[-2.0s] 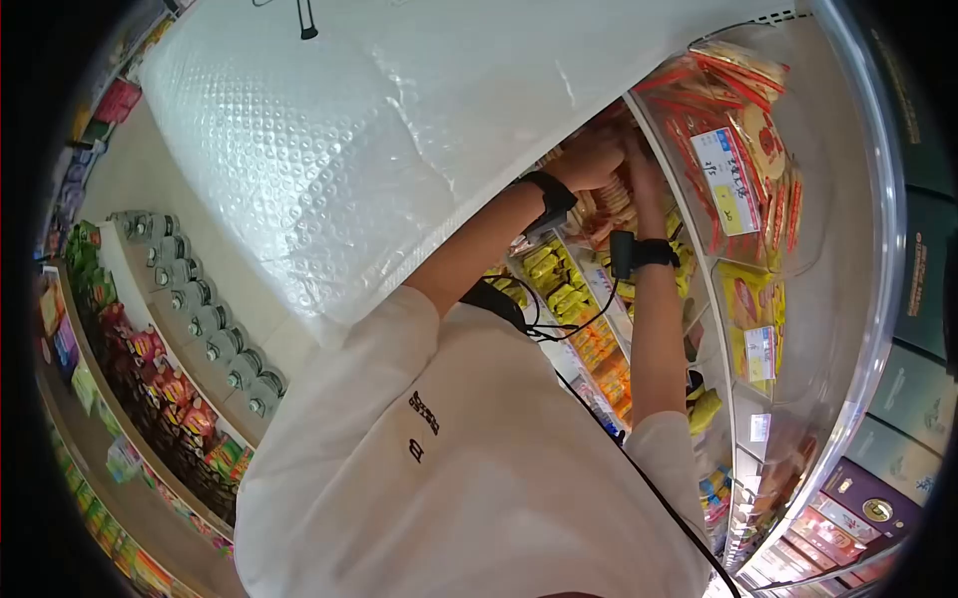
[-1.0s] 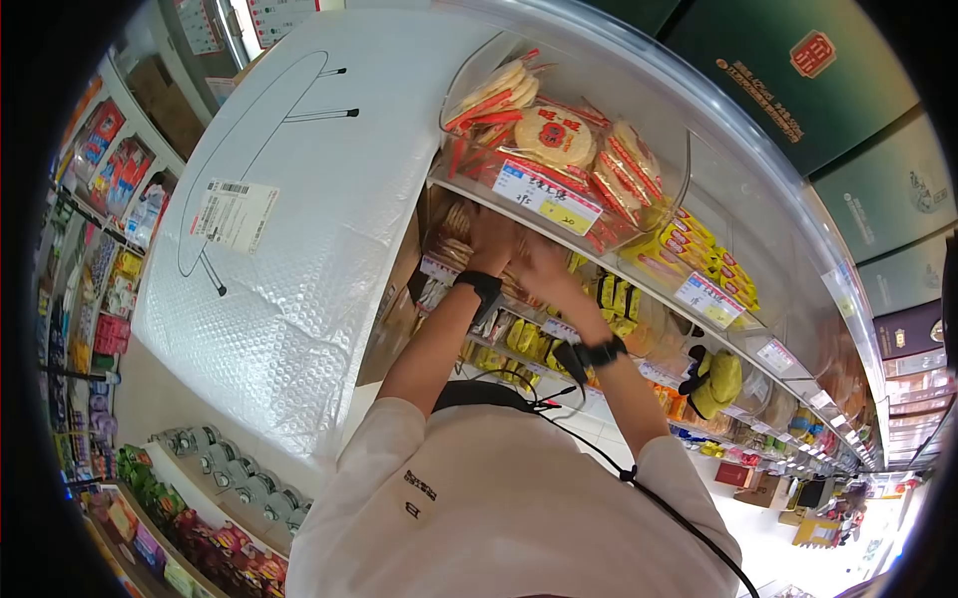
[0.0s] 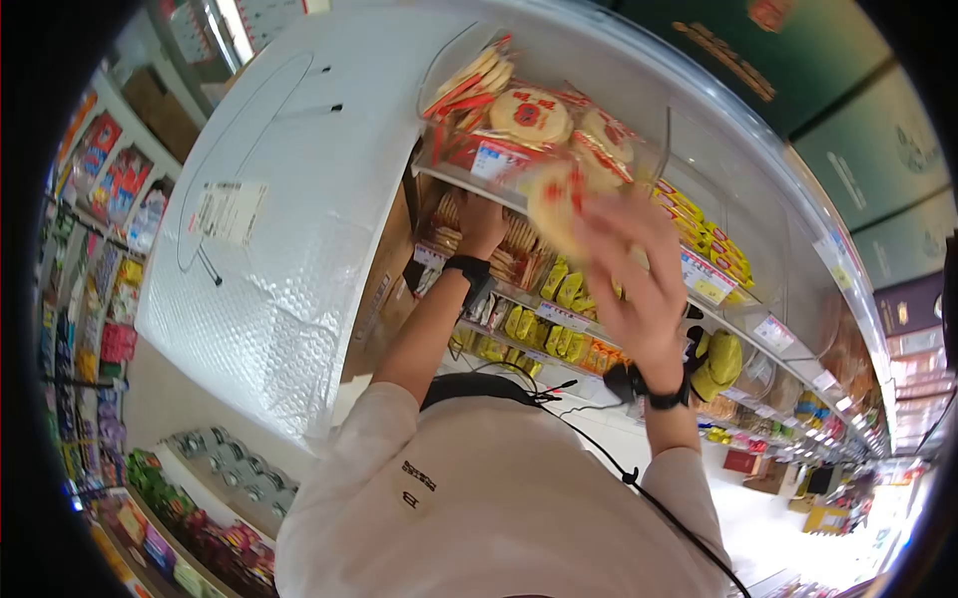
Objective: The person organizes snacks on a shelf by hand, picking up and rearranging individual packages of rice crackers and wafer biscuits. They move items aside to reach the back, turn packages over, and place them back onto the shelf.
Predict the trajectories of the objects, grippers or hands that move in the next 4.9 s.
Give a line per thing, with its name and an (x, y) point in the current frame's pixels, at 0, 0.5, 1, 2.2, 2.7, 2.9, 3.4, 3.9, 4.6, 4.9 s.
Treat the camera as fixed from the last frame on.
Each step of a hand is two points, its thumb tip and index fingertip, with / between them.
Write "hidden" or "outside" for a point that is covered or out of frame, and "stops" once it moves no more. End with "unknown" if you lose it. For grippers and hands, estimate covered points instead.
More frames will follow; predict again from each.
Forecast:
round rice cracker pack: (560, 206) (540, 285) (547, 230) (539, 209) hidden hidden hidden hidden hidden hidden
round rice cracker pack: hidden hidden hidden (606, 148) (606, 148) (606, 148) (583, 169) (557, 193) (561, 235) (547, 220)
left hand: (514, 213)/(509, 184) (504, 215)/(504, 176) (503, 213)/(504, 174) (502, 220)/(508, 209) (539, 216)/(531, 201) (529, 224)/(527, 202) (524, 231)/(528, 197) (523, 225)/(529, 197) (521, 224)/(523, 200) (527, 229)/(524, 198)
right hand: (593, 263)/(571, 231) (545, 310)/(537, 287) (519, 249)/(551, 220) (524, 184)/(525, 188) (512, 202)/(520, 188) (507, 268)/(513, 241) (534, 150)/(545, 96) (585, 249)/(591, 203) (563, 254)/(561, 232) (542, 214)/(543, 203)

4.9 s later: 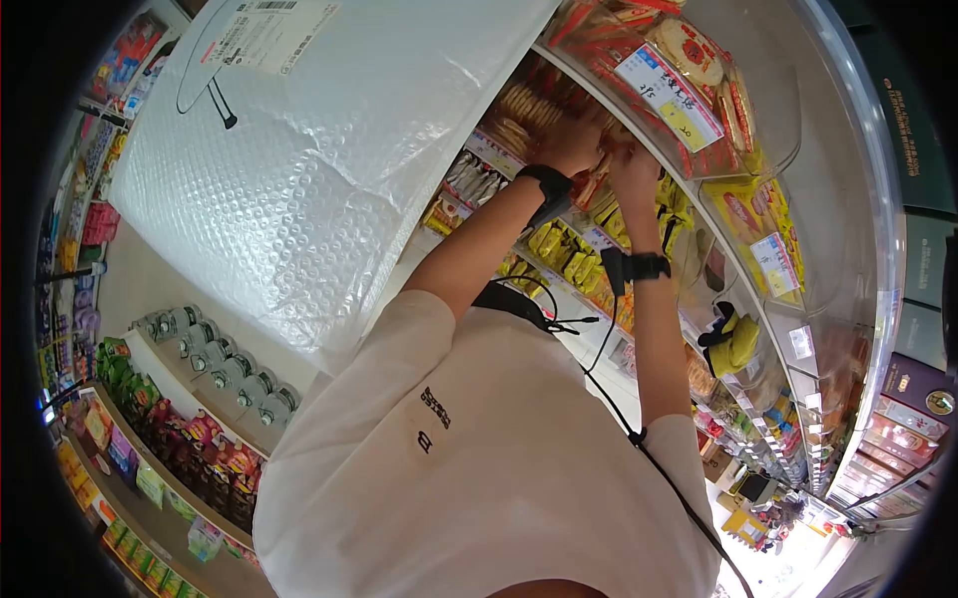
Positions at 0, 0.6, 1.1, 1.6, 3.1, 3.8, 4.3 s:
round rice cracker pack: (738, 114) (738, 114) (738, 114) (738, 114) (757, 144) (633, 179) (614, 143)
right hand: (624, 140)/(628, 129) (602, 112)/(601, 115) (602, 111)/(601, 118) (612, 132)/(612, 126) (814, 186)/(826, 167) (645, 207)/(645, 187) (615, 131)/(618, 124)

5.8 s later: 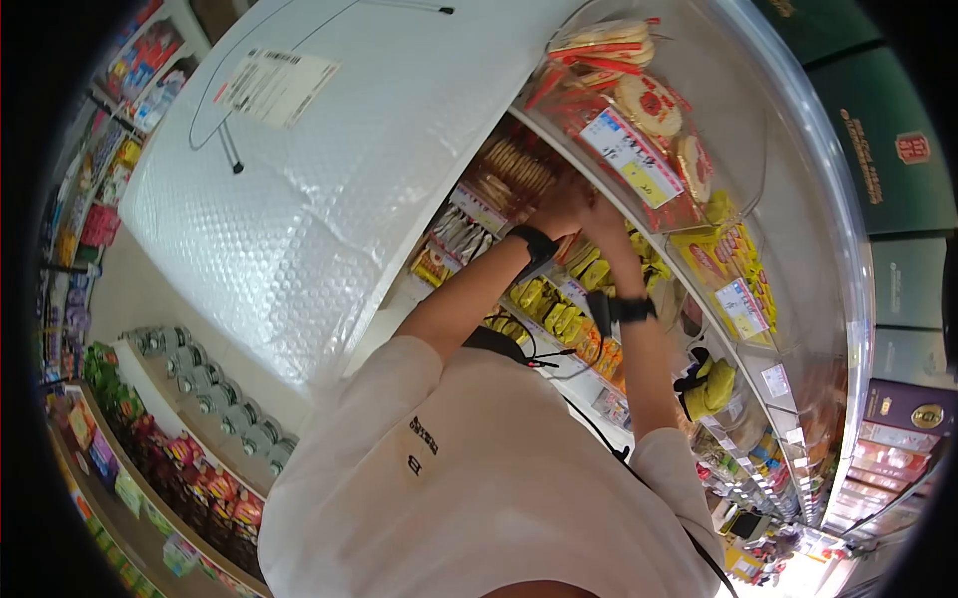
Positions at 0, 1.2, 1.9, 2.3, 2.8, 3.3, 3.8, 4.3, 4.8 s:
round rice cracker pack: (693, 167) (667, 263) (623, 253) (601, 198) hidden hidden hidden hidden hidden
round rice cracker pack: hidden hidden hidden hidden hidden (686, 163) (686, 163) (649, 261) (598, 365)
left hand: (592, 208)/(596, 180) (585, 208)/(595, 181) (584, 210)/(580, 189) (585, 207)/(589, 190) (574, 215)/(577, 205) (590, 211)/(597, 187) (602, 224)/(609, 190) (590, 222)/(601, 192) (588, 218)/(595, 190)
right hand: (572, 191)/(585, 169) (701, 276)/(753, 247) (603, 255)/(629, 231) (589, 196)/(600, 186) (584, 172)/(587, 172) (581, 185)/(590, 177) (595, 307)/(579, 259) (667, 132)/(663, 115) (617, 387)/(640, 342)

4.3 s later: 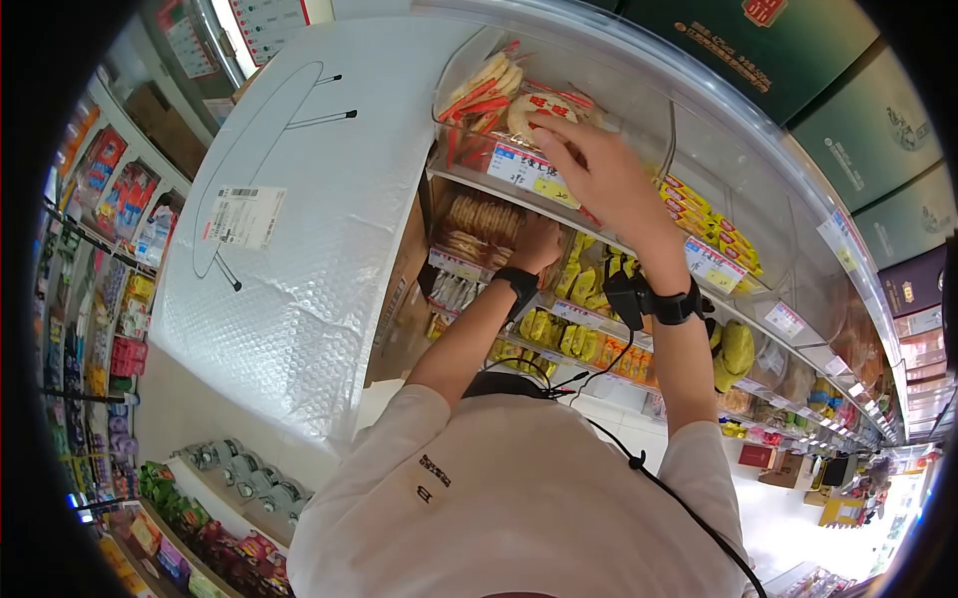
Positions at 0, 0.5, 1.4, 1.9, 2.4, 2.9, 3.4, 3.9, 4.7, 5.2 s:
round rice cracker pack: (597, 256) (583, 367) (576, 222) hidden hidden hidden hidden hidden hidden hidden
round rice cracker pack: (482, 85) (482, 85) (482, 85) (482, 85) (482, 85) (482, 85) (482, 85) (492, 92) (607, 248) (582, 254)
right hand: (544, 140)/(543, 125) (578, 377)/(580, 330) (563, 210)/(570, 196) (551, 205)/(555, 202) (556, 202)/(560, 196) (538, 221)/(544, 202) (524, 165)/(512, 123) (514, 124)/(507, 89) (610, 288)/(635, 244) (573, 269)/(584, 234)

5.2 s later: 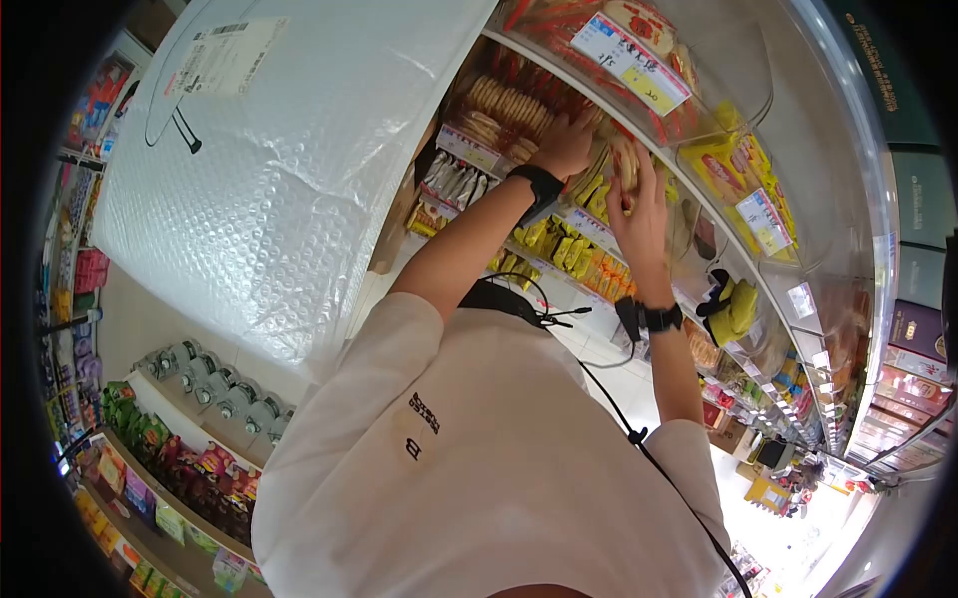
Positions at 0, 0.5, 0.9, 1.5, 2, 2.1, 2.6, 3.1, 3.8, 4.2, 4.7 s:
round rice cracker pack: (626, 167) (618, 142) hidden hidden hidden hidden hidden hidden hidden hidden hidden
round rice cracker pack: outside outside outside outside outside outside outside outside (622, 190) (629, 146) hidden
left hand: (586, 149)/(586, 127) (587, 152)/(588, 132) (583, 150)/(591, 129) (593, 143)/(601, 129) (592, 150)/(597, 129) (591, 150)/(595, 132) (587, 143)/(602, 120) (588, 145)/(599, 122) (588, 153)/(600, 124) (589, 150)/(597, 129) (584, 156)/(579, 153)
right hand: (617, 181)/(640, 147) (613, 124)/(625, 101) (597, 110)/(604, 107) (606, 121)/(615, 104) (592, 202)/(587, 158) (626, 230)/(597, 185) outside (646, 18)/outside (625, 226)/(631, 201) (620, 142)/(633, 125) (602, 116)/(613, 105)

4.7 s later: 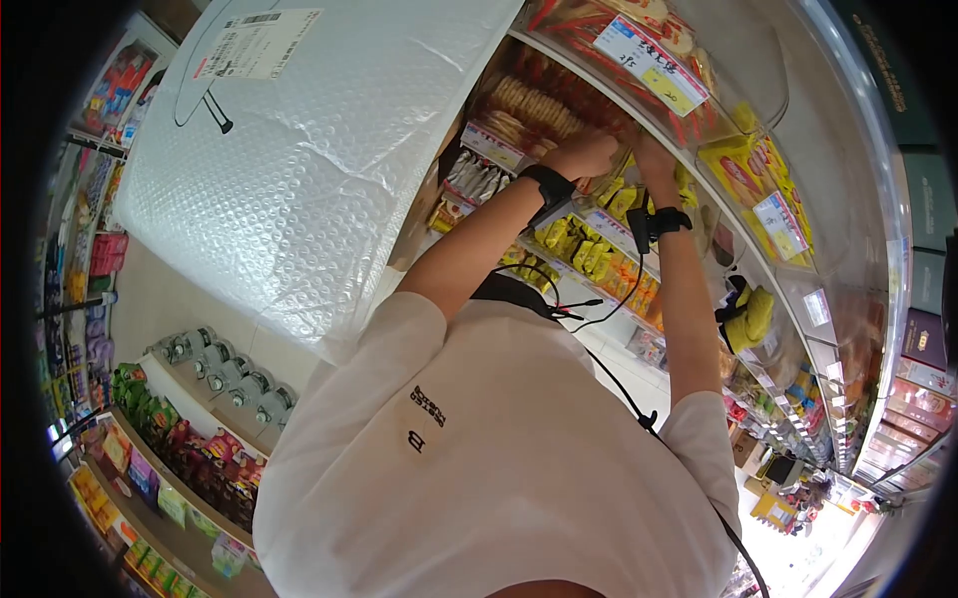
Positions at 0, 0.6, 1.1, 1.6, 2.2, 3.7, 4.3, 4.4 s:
round rice cracker pack: hidden hidden hidden hidden outside (588, 119) (513, 133) (506, 131)
left hand: (605, 158)/(601, 155) (606, 171)/(601, 169) (600, 195)/(597, 191) (585, 204)/(584, 198) (606, 136)/(627, 123) (577, 134)/(595, 92) (510, 141)/(514, 110) (508, 140)/(507, 110)
right hand: (624, 119)/(635, 109) (634, 124)/(640, 117) (642, 122)/(652, 108) (616, 157)/(617, 134) (636, 214)/(626, 190) (779, 185)/(781, 161) (655, 31)/(690, 7) (663, 22)/outside

